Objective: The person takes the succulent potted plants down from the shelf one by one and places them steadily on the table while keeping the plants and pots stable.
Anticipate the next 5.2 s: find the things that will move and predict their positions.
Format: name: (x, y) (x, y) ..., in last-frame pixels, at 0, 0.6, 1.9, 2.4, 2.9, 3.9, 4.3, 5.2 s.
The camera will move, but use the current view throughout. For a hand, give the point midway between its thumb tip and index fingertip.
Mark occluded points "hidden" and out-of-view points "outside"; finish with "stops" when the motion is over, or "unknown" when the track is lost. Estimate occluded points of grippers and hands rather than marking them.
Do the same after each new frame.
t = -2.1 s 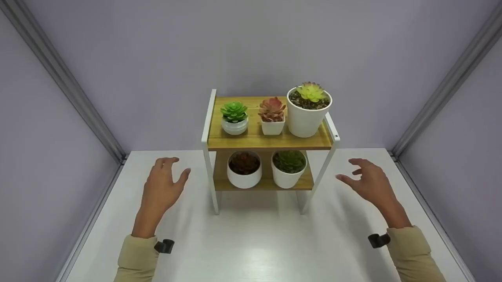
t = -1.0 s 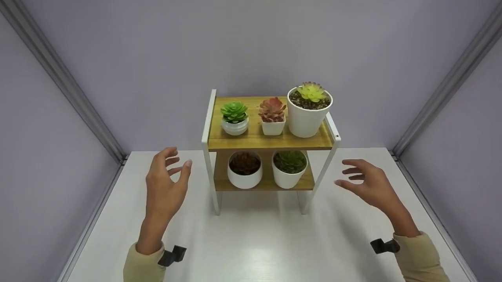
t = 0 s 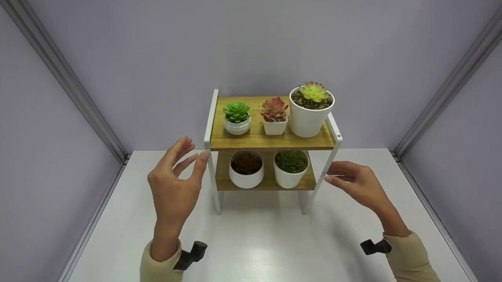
left hand: (200, 146) (223, 140) (240, 119) (238, 114) (237, 114) (238, 116) (239, 115) (244, 119)

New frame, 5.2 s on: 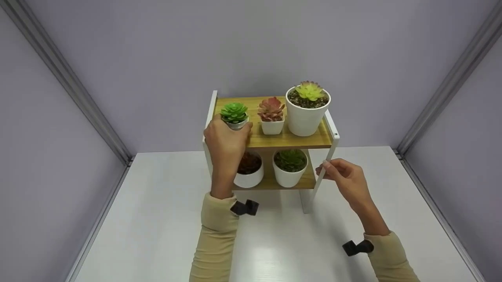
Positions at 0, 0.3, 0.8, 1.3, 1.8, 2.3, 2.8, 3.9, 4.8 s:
small green succulent in round white pot: (235, 118) (236, 118) (235, 114) (232, 114) (233, 120) (229, 133) (238, 149) (242, 181) (233, 199)
left hand: (242, 119) (242, 119) (241, 116) (240, 116) (241, 123) (239, 136) (246, 153) (248, 182) (239, 198)

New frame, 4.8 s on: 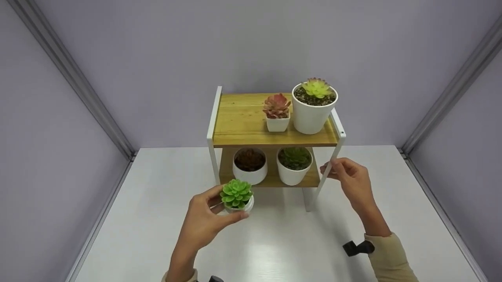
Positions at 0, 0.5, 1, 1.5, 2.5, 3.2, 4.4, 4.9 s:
small green succulent in round white pot: (237, 197) (230, 202) (222, 208) (211, 210) (203, 202) (200, 191) (195, 182) (197, 182)
left hand: (243, 196) (236, 200) (228, 205) (218, 207) (209, 201) (206, 190) (201, 180) (202, 180)

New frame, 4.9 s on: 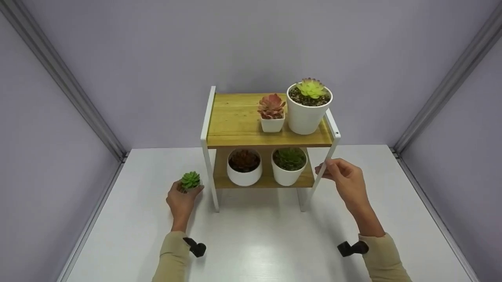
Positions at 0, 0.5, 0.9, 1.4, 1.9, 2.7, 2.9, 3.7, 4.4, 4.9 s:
left hand: (196, 181) (194, 181) (196, 181) (198, 181) (198, 181) (197, 182) (196, 184) (196, 194) (197, 199) (197, 193)

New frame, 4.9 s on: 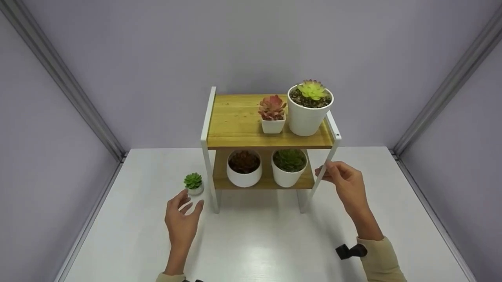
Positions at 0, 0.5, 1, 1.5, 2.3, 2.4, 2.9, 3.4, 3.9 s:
left hand: (197, 194) (190, 184) (201, 172) (206, 162) (226, 153) (229, 150) (244, 136) (255, 123) (262, 116)

